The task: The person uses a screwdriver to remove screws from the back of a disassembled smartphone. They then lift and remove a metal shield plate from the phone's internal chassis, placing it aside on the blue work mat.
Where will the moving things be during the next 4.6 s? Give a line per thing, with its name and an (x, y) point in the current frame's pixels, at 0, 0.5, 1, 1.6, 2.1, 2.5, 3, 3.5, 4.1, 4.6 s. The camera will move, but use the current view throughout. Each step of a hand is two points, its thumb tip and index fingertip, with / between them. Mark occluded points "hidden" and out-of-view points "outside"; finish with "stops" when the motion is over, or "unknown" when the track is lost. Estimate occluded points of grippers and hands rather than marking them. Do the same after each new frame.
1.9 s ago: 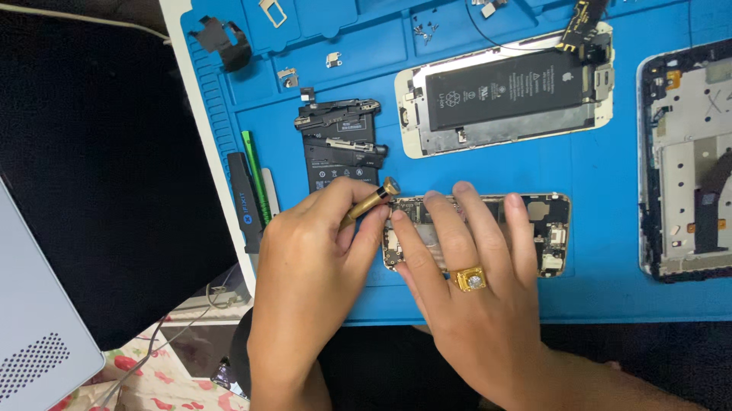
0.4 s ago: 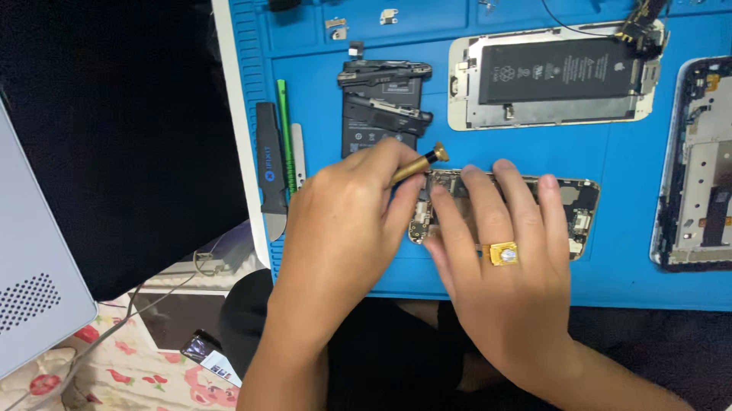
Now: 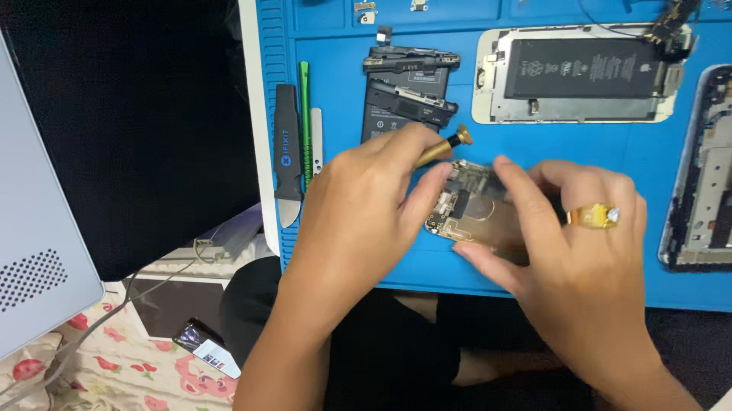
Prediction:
gold precision screwdriver: (432, 153) (442, 172) (443, 174) (438, 191) (412, 137) (466, 150) (535, 166) stops
gold phone chassis with logic board: (503, 212) (517, 243) (497, 256) (493, 258) (561, 243) (518, 255) (489, 267) (482, 270) (499, 289) (499, 288)
left hand: (445, 170)/(435, 158) (511, 211)/(448, 205) (526, 221)/(461, 205) (536, 236)/(458, 220) (424, 155)/(423, 185) (496, 192)/(504, 185) (583, 274)/(547, 239) (575, 273)/(530, 250) (624, 314)/(558, 270) (626, 320)/(557, 271)
right hand: (457, 238)/(506, 166) (531, 254)/(551, 184) (521, 258)/(532, 208) (520, 263)/(533, 227) (608, 252)/(656, 195) (569, 264)/(597, 216) (515, 284)/(539, 249) (506, 286)/(531, 248) (569, 294)/(559, 283) (567, 293)/(552, 279)

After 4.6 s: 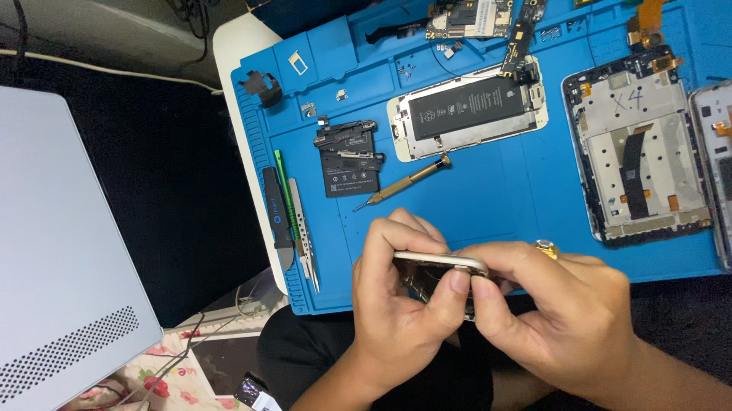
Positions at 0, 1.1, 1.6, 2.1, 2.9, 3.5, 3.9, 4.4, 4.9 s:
left hand: (461, 273)/(436, 252) (467, 269)/(449, 254) (460, 263)/(452, 256) (465, 265)/(453, 253) (468, 270)/(448, 261) (462, 261)/(452, 259) (459, 260)/(450, 256) (457, 270)/(451, 262) (445, 259)/(446, 248)

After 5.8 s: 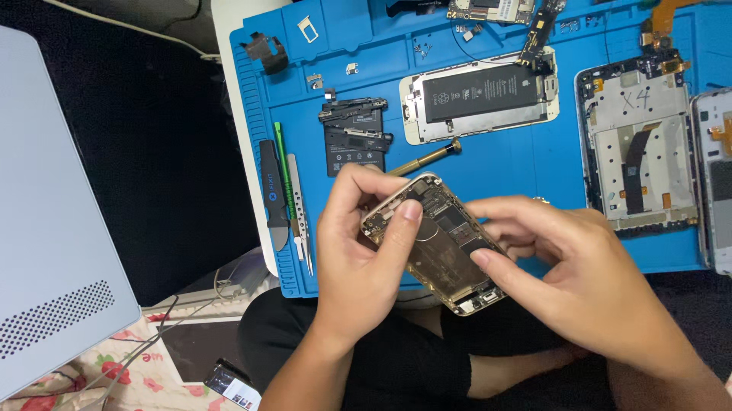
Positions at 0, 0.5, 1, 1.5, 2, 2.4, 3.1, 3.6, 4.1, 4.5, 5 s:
gold precision screwdriver: (412, 166) (408, 168) (408, 182) (388, 189) (369, 195) (356, 206) (338, 248) (329, 252) (321, 223) (358, 204) (436, 272)
gold phone chassis with logic board: (440, 245) (533, 165) (492, 191) (491, 191) (431, 200) (428, 202) (426, 230) (422, 236) (416, 219) (430, 206) (456, 191)
left hand: (414, 202)/(404, 197) (407, 182)/(404, 175) (424, 186)/(415, 182) (457, 222)/(430, 181) (448, 218)/(414, 176) (446, 228)/(404, 195) (451, 249)/(391, 241) (451, 253)/(391, 239) (441, 242)/(386, 202) (441, 229)/(390, 169) (456, 237)/(476, 214)
right hand: (475, 260)/(457, 212) (573, 185)/(584, 124) (524, 208)/(520, 158) (498, 218)/(508, 165) (484, 252)/(466, 197) (473, 257)/(464, 201) (474, 257)/(468, 211) (479, 259)/(466, 225) (472, 263)/(466, 228) (473, 264)/(464, 214) (491, 254)/(497, 209)

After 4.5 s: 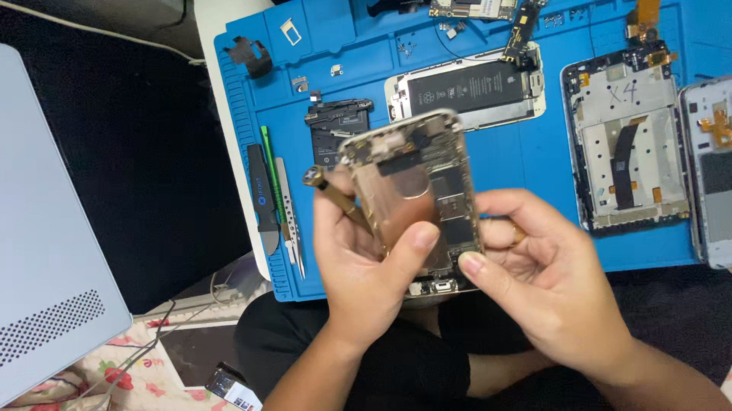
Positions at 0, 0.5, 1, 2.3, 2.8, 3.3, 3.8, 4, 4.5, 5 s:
gold precision screwdriver: (345, 204) (427, 272) (447, 282) (478, 297) (481, 293) (475, 309) (387, 233) (387, 237) (395, 235) (393, 231)
gold phone chassis with logic board: (416, 205) (444, 190) (464, 199) (476, 201) (486, 200) (501, 191) (538, 197) (541, 205) (524, 226) (518, 227)
left hand: (425, 229)/(375, 168) (443, 236)/(462, 212) (463, 248)/(474, 233) (495, 250)/(503, 261) (492, 249)/(511, 258) (485, 277)/(499, 254) (473, 261)/(400, 239) (475, 260)/(398, 241) (469, 251)/(399, 236) (466, 251)/(398, 231)
right hand: (462, 262)/(453, 213) (481, 252)/(485, 206) (498, 213)/(502, 188) (505, 220)/(534, 213) (514, 220)/(541, 211) (525, 221)/(563, 213) (536, 241)/(594, 185) (532, 249)/(603, 191) (509, 264)/(576, 230) (504, 260)/(540, 234)

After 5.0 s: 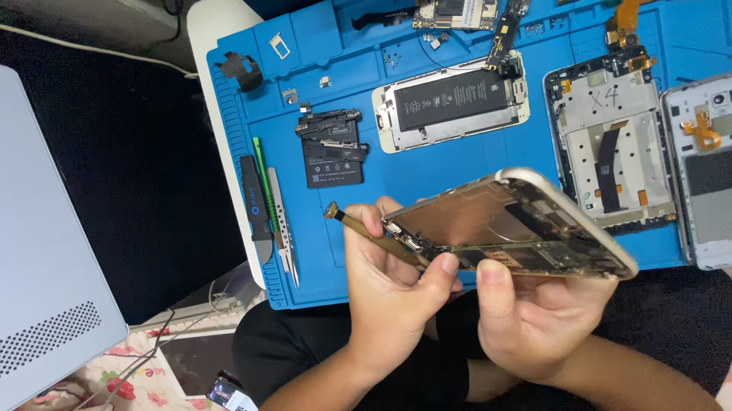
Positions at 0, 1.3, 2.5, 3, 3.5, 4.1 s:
gold precision screwdriver: (380, 239) (298, 215) (217, 170) (219, 164) (258, 161) (277, 167)
gold phone chassis with logic board: (503, 232) (420, 232) (431, 226) (430, 220) (433, 214) (435, 216)
left hand: (451, 257)/(385, 238) (367, 204)/(311, 217) (247, 163)/(246, 167) (249, 164)/(226, 138) (285, 170)/(269, 158) (300, 176)/(285, 166)
right hand: (492, 265)/(527, 238) (449, 245)/(463, 232) (426, 206)/(398, 191) (412, 260)/(397, 192) (418, 253)/(405, 190) (412, 214)/(407, 198)

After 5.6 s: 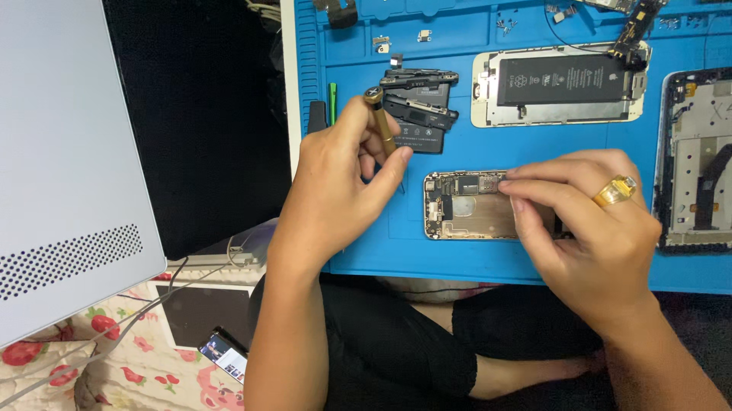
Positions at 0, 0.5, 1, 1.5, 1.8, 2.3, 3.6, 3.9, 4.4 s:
gold precision screwdriver: (387, 137) (443, 168) (450, 172) (449, 173) (450, 174) (450, 177) (444, 162) (473, 179) (483, 161)
left hand: (406, 153)/(395, 137) (471, 183)/(453, 158) (474, 182)/(455, 160) (473, 188)/(455, 164) (473, 188)/(455, 164) (476, 193)/(456, 167) (461, 166)/(445, 146) (493, 189)/(454, 135) (486, 166)/(442, 125)
right hand: (518, 181)/(507, 189) (476, 213)/(490, 203) (486, 210)/(507, 221) (488, 213)/(509, 215) (494, 213)/(513, 223) (493, 217)/(516, 229) (589, 261)/(616, 142) (576, 256)/(579, 171) (545, 264)/(550, 176)

